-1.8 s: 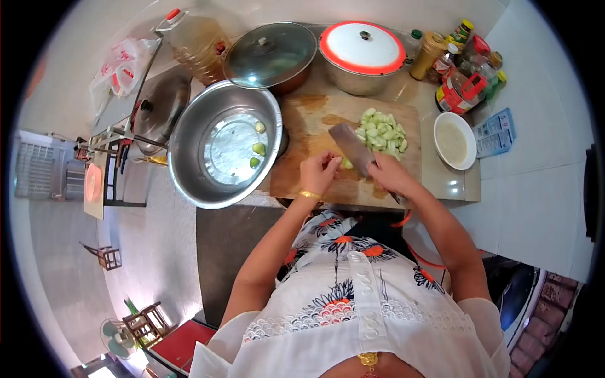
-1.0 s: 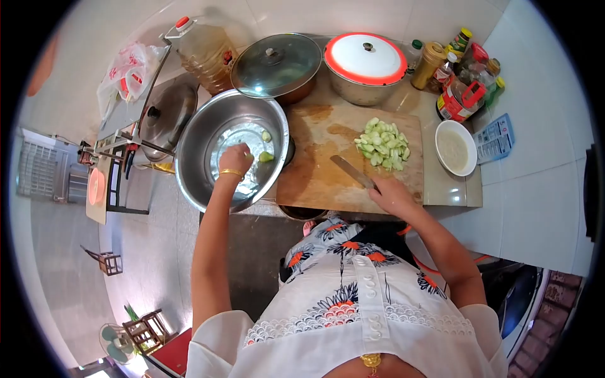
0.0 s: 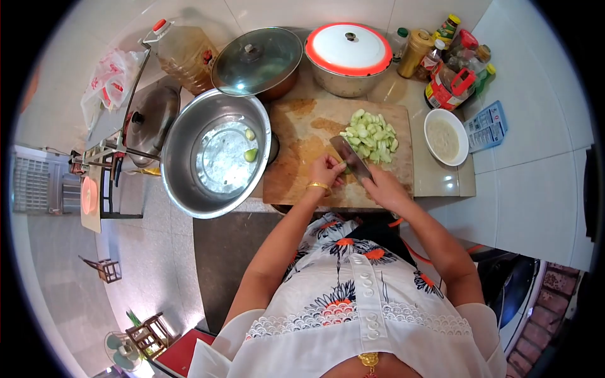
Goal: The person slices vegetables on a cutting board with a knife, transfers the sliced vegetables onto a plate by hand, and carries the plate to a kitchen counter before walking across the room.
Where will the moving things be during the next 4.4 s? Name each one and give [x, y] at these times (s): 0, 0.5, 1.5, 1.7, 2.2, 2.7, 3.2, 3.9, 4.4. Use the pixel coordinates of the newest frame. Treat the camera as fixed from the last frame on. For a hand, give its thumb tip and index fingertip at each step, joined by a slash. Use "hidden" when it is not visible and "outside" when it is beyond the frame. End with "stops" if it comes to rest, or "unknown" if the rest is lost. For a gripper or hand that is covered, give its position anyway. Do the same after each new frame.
steel cleaver: [353, 160] [343, 155] [354, 162] [354, 162] [347, 153] [354, 159] [346, 155] [344, 176] [352, 165]
right hand: [364, 180]/[369, 177] [359, 175]/[364, 171] [372, 177]/[372, 175] [372, 176]/[371, 178] [363, 167]/[361, 166] [372, 173]/[371, 176] [363, 168]/[364, 172] [366, 184]/[365, 181] [372, 181]/[376, 176]

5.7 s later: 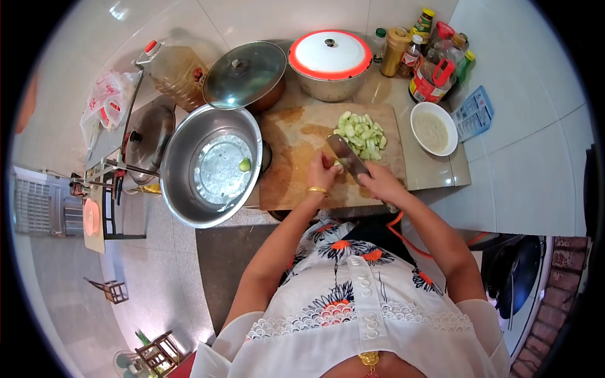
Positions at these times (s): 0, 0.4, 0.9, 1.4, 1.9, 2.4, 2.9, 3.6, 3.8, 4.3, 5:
steel cleaver: [350, 159] [347, 163] [335, 155] [346, 166] [341, 159] [334, 156] [346, 162] [333, 154] [342, 156] [346, 160] [331, 155]
right hand: [361, 176]/[364, 177] [359, 181]/[364, 179] [350, 175]/[355, 173] [361, 181]/[366, 184] [356, 174]/[360, 174] [350, 172]/[353, 174] [362, 176]/[363, 179] [347, 169]/[349, 171] [355, 170]/[354, 171] [363, 174]/[363, 178] [347, 170]/[350, 173]

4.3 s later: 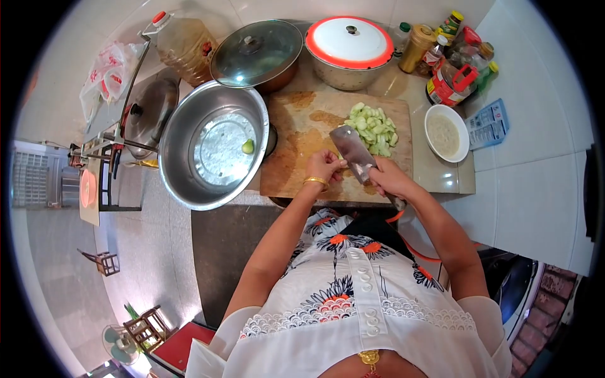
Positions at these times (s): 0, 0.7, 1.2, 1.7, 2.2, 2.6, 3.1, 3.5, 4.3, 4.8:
steel cleaver: [355, 154] [340, 147] [351, 145] [359, 148] [346, 159] [347, 164] [354, 155] [353, 156] [344, 150] [350, 155]
tapered green vegetable piece: [248, 146] [248, 146] [248, 146] [248, 146] [225, 141] [205, 136] [335, 153] stops
left hand: [345, 161]/[337, 164] [344, 161]/[337, 164] [333, 161]/[332, 160] [231, 147]/[231, 139] [222, 141]/[219, 135] [207, 135]/[205, 124] [339, 161]/[332, 146] [343, 164]/[331, 164] [343, 156]/[333, 162] [342, 158]/[332, 163]
right hand: [370, 171]/[370, 175] [355, 164]/[357, 167] [369, 162]/[367, 162] [374, 165]/[381, 162] [363, 177]/[369, 172] [363, 181]/[367, 173] [364, 174]/[364, 172] [362, 178]/[368, 174] [359, 172]/[364, 170] [364, 176]/[369, 174]

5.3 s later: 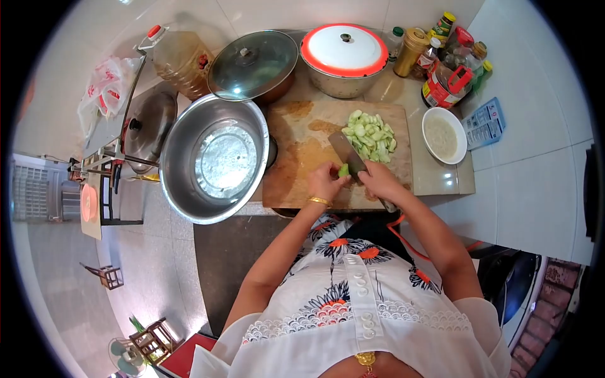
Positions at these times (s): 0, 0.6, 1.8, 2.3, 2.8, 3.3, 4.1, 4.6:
steel cleaver: [350, 155] [351, 162] [340, 160] [353, 170] [355, 170] [345, 162] [348, 162] [340, 159]
right hand: [360, 174]/[363, 175] [364, 183]/[369, 178] [359, 182]/[364, 178] [369, 187]/[373, 185] [371, 187]/[375, 187] [361, 179]/[364, 181] [367, 177]/[369, 181] [357, 175]/[360, 179]

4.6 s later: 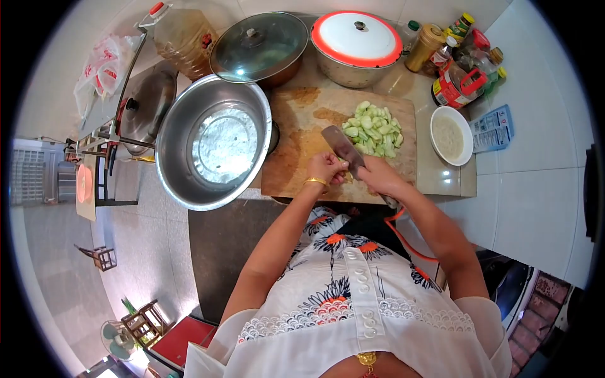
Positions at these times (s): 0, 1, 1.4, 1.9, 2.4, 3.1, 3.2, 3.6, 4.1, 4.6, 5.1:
steel cleaver: [345, 151] [356, 155] [349, 153] [360, 142] [359, 160] [387, 190] [378, 194] [384, 190] [369, 185] [313, 126] [282, 184]
left hand: [347, 162]/[338, 166] [347, 163]/[338, 167] [346, 163]/[338, 167] [336, 161]/[334, 165] [304, 188]/[302, 185] [387, 203]/[392, 160] [379, 179]/[380, 144] [334, 144]/[341, 122] [297, 200]/[294, 191] [276, 274]/[276, 271] [253, 327]/[252, 327]
right hand: [361, 169]/[364, 173] [373, 174]/[374, 179] [365, 171]/[367, 176] [374, 164]/[375, 166] [386, 177]/[389, 166] [408, 184]/[410, 183] [410, 186]/[412, 186] [415, 192]/[419, 187] [389, 189]/[389, 172] [320, 147]/[321, 135] [281, 217]/[283, 211]

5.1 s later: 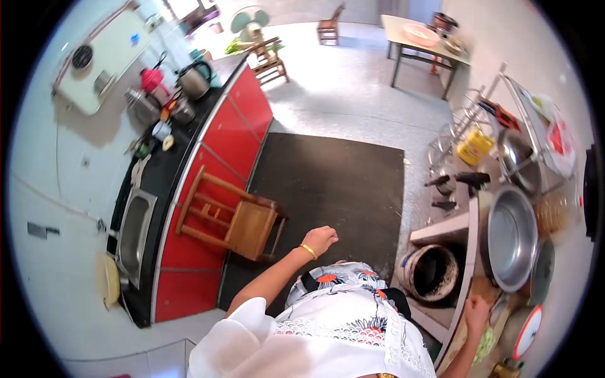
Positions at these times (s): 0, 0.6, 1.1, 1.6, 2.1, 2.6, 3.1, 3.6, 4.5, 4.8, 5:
red cabinet door: [233, 137] [233, 137] [233, 137] [233, 137] [233, 137] [228, 134] [243, 125] [255, 115] [255, 109] stops
left hand: [335, 240]/[334, 238] [291, 257]/[286, 250] [301, 269]/[297, 269] [284, 258]/[281, 259] [314, 263]/[316, 266] [289, 233]/[289, 238] [254, 249]/[251, 251] [190, 182]/[187, 182] [187, 162]/[172, 169] stops
right hand: [470, 300]/[473, 302] [369, 186]/[371, 179] [320, 153]/[320, 151] [245, 134]/[243, 137] [206, 135]/[206, 136] [212, 137]/[207, 136] [236, 121]/[240, 123] [260, 99]/[262, 94] [223, 150]/[225, 149] stops

